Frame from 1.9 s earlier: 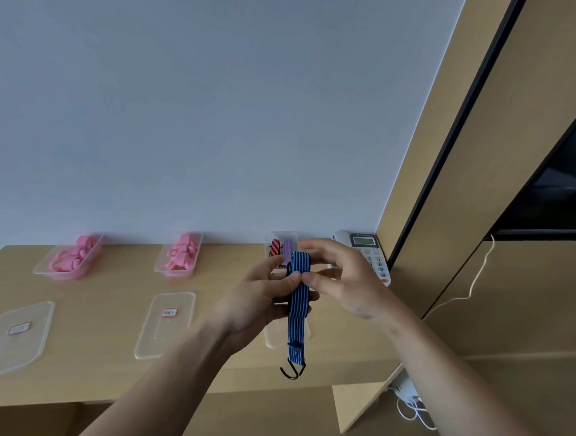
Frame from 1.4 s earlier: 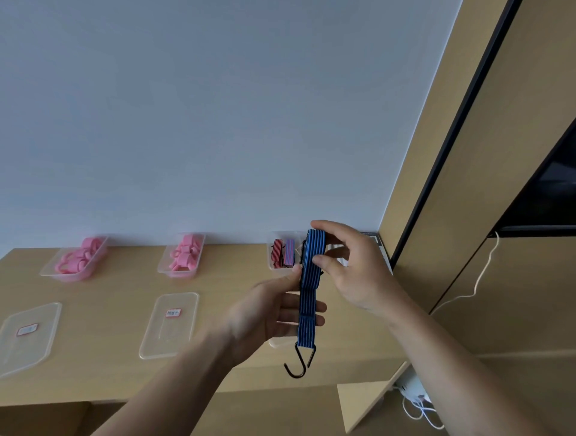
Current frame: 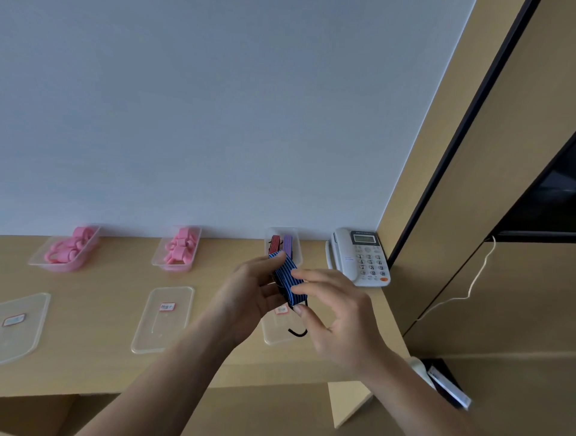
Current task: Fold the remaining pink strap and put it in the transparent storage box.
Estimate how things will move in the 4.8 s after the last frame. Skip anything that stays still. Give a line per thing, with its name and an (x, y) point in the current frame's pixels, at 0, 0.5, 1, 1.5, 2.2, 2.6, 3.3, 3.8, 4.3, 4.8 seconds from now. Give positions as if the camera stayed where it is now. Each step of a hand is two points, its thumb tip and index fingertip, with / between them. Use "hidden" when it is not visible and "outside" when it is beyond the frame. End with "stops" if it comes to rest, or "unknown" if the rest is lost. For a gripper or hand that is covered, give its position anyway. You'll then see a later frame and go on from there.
blue striped strap with hook: (289, 280) (258, 282) (242, 296) (280, 263) (278, 259) (279, 257) (281, 255) stops
clear plastic lid with label: (282, 320) (282, 320) (282, 320) (282, 320) (282, 320) (282, 320) (282, 320) (279, 315) (286, 267) (283, 250)
left hand: (287, 258)/(294, 263) (259, 269)/(263, 269) (245, 287)/(249, 281) (272, 256)/(270, 257) (266, 261)/(268, 254) (264, 259)/(267, 252) (263, 258)/(261, 254) (247, 283)/(247, 281) (249, 258)/(252, 260) (266, 240)/(267, 243)
right hand: (301, 300)/(296, 286) (272, 311)/(267, 309) (256, 292)/(252, 285) (281, 269)/(280, 254) (283, 262)/(278, 259) (286, 258)/(281, 256) (291, 265)/(288, 254) (258, 320)/(271, 296) (267, 264)/(283, 251) (267, 242)/(281, 238)

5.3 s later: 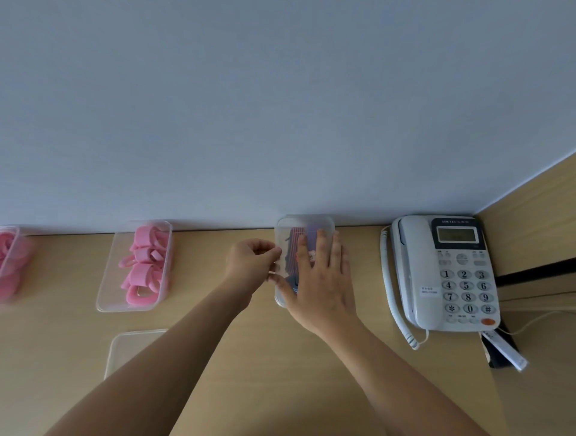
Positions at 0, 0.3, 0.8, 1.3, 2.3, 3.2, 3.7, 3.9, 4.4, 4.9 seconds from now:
left hand: (277, 251)/(277, 254) (278, 249)/(278, 254) (278, 250)/(276, 254) (278, 254)/(274, 241) (279, 254)/(279, 220) (288, 300)/(283, 280) (284, 305)/(279, 279) (284, 298)/(279, 273) (281, 290)/(270, 267) (83, 385)/(82, 360)
right hand: (275, 273)/(306, 232) (269, 278)/(307, 235) (269, 282)/(306, 236) (266, 291)/(306, 240) (297, 244)/(310, 222) (333, 223)/(328, 237) (327, 221)/(332, 230) (333, 255)/(332, 264) (334, 255)/(352, 245) (131, 389)/(158, 352)

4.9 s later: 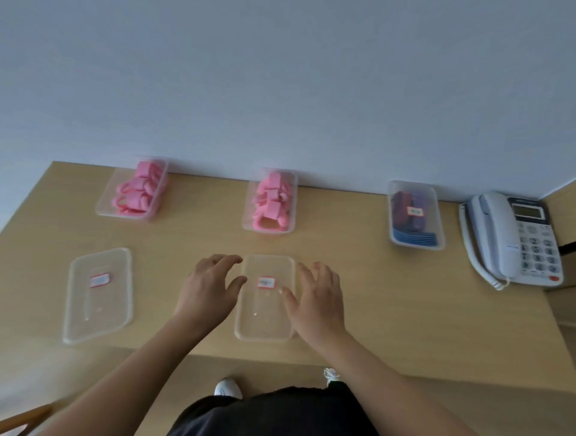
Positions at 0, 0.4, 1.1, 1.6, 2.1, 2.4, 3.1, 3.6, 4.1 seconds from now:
clear plastic lid with label: (266, 297) (260, 294) (275, 201) (273, 202) (268, 225) (269, 225) (268, 226) (269, 222) (268, 210)
clear box of pink straps: (271, 202) (271, 202) (271, 202) (271, 199) (266, 223) (266, 224) (266, 225) (267, 221) (267, 211)
left hand: (241, 280)/(238, 262) (194, 297)/(189, 270) (241, 187)/(239, 188) (250, 192)/(251, 192) (244, 215)/(242, 216) (245, 215)/(243, 214) (246, 213)/(252, 184) (245, 213)/(250, 185) (247, 202)/(252, 175)
right hand: (283, 285)/(298, 265) (223, 314)/(244, 278) (244, 204)/(266, 183) (240, 205)/(264, 186) (253, 214)/(272, 199) (255, 213)/(277, 188) (255, 209)/(274, 185) (231, 239)/(267, 206) (234, 225)/(265, 198)

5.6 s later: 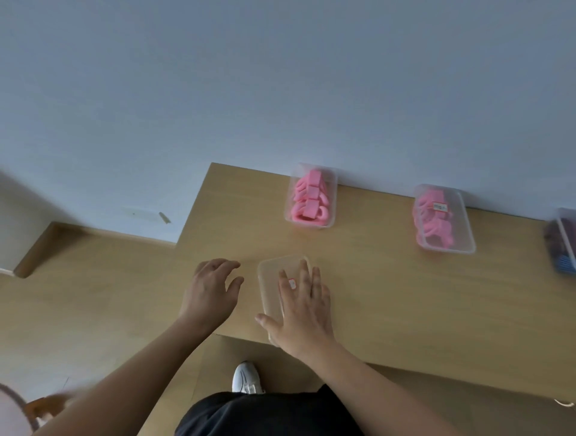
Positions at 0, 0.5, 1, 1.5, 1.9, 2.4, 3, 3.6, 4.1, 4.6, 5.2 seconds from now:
clear plastic lid with label: (286, 297) (294, 264) (316, 198) (312, 197) (313, 212) (312, 211) (311, 211) (311, 211) (309, 213) (309, 215) (311, 211)
clear box of pink straps: (311, 197) (311, 197) (311, 197) (313, 196) (313, 212) (313, 210) (311, 211) (311, 211) (309, 213) (309, 215) (312, 211)
left hand: (237, 280)/(235, 267) (242, 244)/(244, 242) (287, 188)/(288, 196) (290, 193)/(288, 197) (291, 207)/(288, 209) (293, 206)/(290, 206) (295, 203)/(291, 205) (288, 210)/(291, 207) (291, 203)/(291, 201) (298, 179)/(298, 181) (298, 197)/(290, 179)
right hand: (258, 312)/(283, 268) (264, 287)/(284, 251) (287, 202)/(311, 182) (289, 199)/(310, 182) (304, 205)/(318, 195) (303, 198)/(314, 179) (303, 196)/(305, 174) (301, 193)/(299, 172) (302, 194)/(300, 174) (338, 187)/(333, 195) (316, 218)/(330, 201)

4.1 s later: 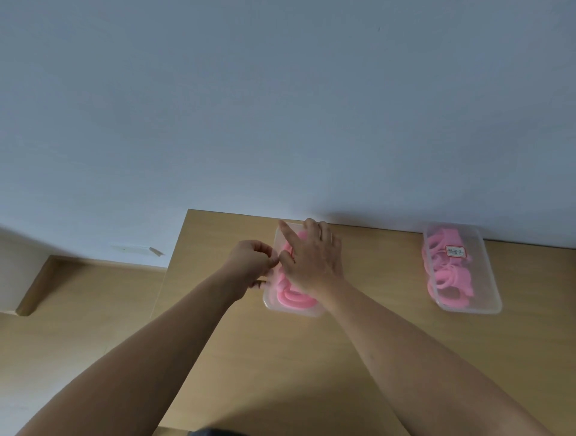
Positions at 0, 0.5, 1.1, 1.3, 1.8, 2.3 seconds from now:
clear plastic lid with label: (298, 269) (299, 268) (300, 268) (300, 268) (300, 266) (306, 250)
clear box of pink straps: (298, 271) (299, 270) (300, 270) (300, 270) (300, 268) (306, 251)
left hand: (276, 258)/(276, 256) (283, 226)/(284, 228) (283, 253)/(274, 229) (280, 297)/(275, 252) (285, 305)/(273, 248) (289, 282)/(281, 236)
right hand: (288, 250)/(285, 221) (331, 233)/(326, 242) (305, 282)/(322, 254) (303, 284)/(319, 254) (287, 297)/(318, 252) (289, 278)/(322, 234)

